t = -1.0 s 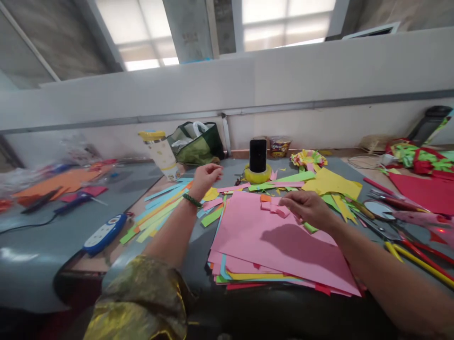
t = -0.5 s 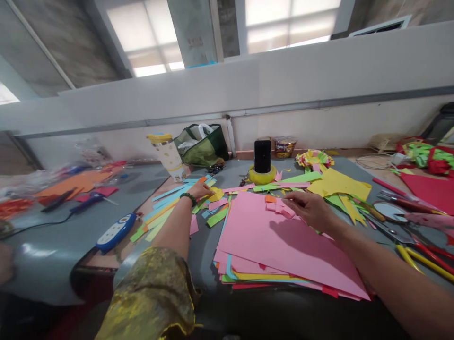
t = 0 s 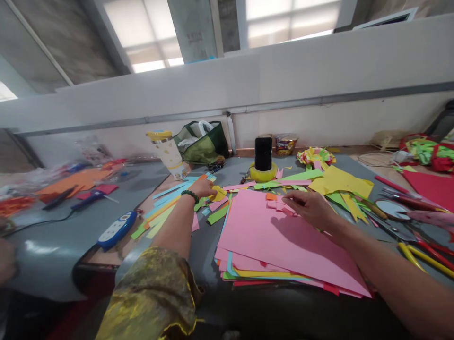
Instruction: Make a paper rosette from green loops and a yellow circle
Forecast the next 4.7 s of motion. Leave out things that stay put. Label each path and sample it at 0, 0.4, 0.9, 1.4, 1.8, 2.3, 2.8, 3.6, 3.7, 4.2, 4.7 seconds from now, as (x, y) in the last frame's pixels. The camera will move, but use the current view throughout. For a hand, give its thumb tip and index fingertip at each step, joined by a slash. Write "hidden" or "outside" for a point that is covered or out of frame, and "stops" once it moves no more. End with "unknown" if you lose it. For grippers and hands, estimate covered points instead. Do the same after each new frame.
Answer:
yellow paper circle: (219, 193) (223, 195) (231, 185) (246, 168) (288, 195) (295, 184) (286, 203) (305, 228) (304, 232) (293, 236) (287, 225)
pink hot glue gun: (438, 220) (438, 220) (438, 220) (438, 220) (438, 220) (438, 220) (438, 220) (438, 220) (438, 220) outside outside
right hand: (281, 199)/(283, 208) (282, 198)/(284, 206) (327, 166)/(322, 173) (296, 184)/(290, 183) (279, 202)/(276, 185) (296, 186)/(294, 188) (291, 208)/(282, 214) (313, 185)/(303, 186) (327, 208)/(318, 204) unknown

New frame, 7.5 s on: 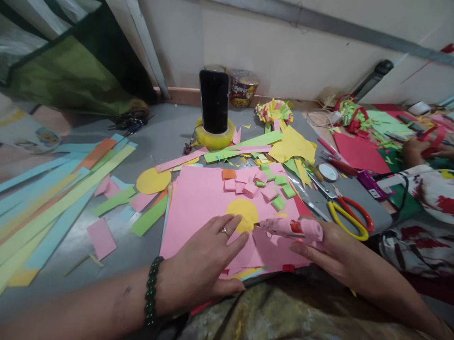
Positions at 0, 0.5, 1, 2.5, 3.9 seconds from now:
pink hot glue gun: (292, 229) (288, 221) (424, 193) (363, 183) (363, 183)
green paper loop: (278, 203) (278, 203) (278, 203) (278, 203) (284, 222)
left hand: (239, 290)/(247, 238) (241, 291)/(247, 236) (238, 279)/(245, 239) (234, 275)/(245, 241) (246, 285)/(247, 238)
right hand: (287, 242)/(264, 223) (284, 234)/(265, 214) (370, 190)/(374, 202) unknown

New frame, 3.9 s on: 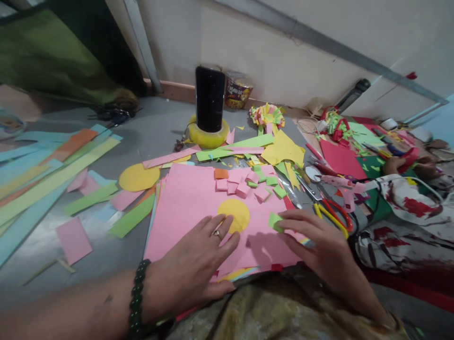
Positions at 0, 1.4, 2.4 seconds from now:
green paper loop: (275, 222) (245, 230) (244, 228)
right hand: (282, 228)/(275, 228) (248, 236)/(244, 234) (248, 237)/(243, 234)

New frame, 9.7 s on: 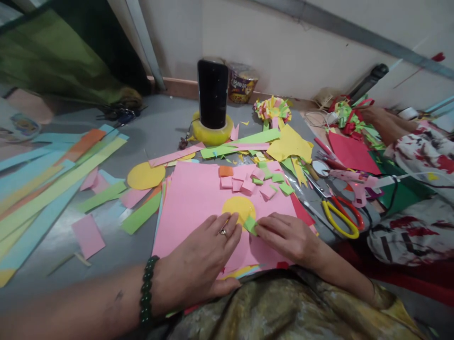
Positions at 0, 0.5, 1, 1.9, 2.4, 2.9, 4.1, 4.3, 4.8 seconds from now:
right hand: (262, 233)/(253, 233) (259, 232)/(254, 235) (256, 232)/(253, 235) (252, 232)/(252, 236) (260, 247)/(255, 237) (257, 229)/(260, 228) (254, 226)/(251, 225) (254, 226)/(249, 219) (279, 195)/(281, 191)

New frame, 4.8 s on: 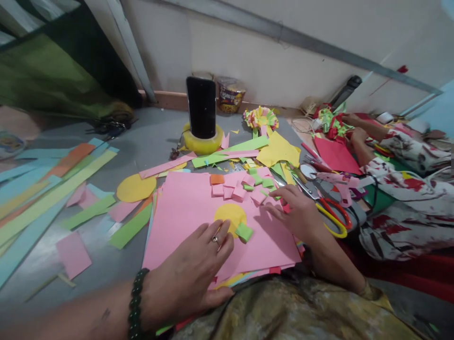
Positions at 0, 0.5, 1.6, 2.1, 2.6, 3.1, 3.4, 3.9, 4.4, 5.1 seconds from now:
green paper loop: (275, 195) (282, 192) (280, 161) (317, 178) (359, 197) (245, 216) stops
bunch of green paper loops: (255, 177) (255, 177) (263, 175) (238, 167) (215, 160) (206, 161) stops
left hand: (232, 291)/(231, 243) (233, 290)/(231, 242) (283, 180)/(281, 173) unknown
right hand: (269, 200)/(271, 196) (282, 194)/(282, 193) (286, 166)/(284, 164) unknown

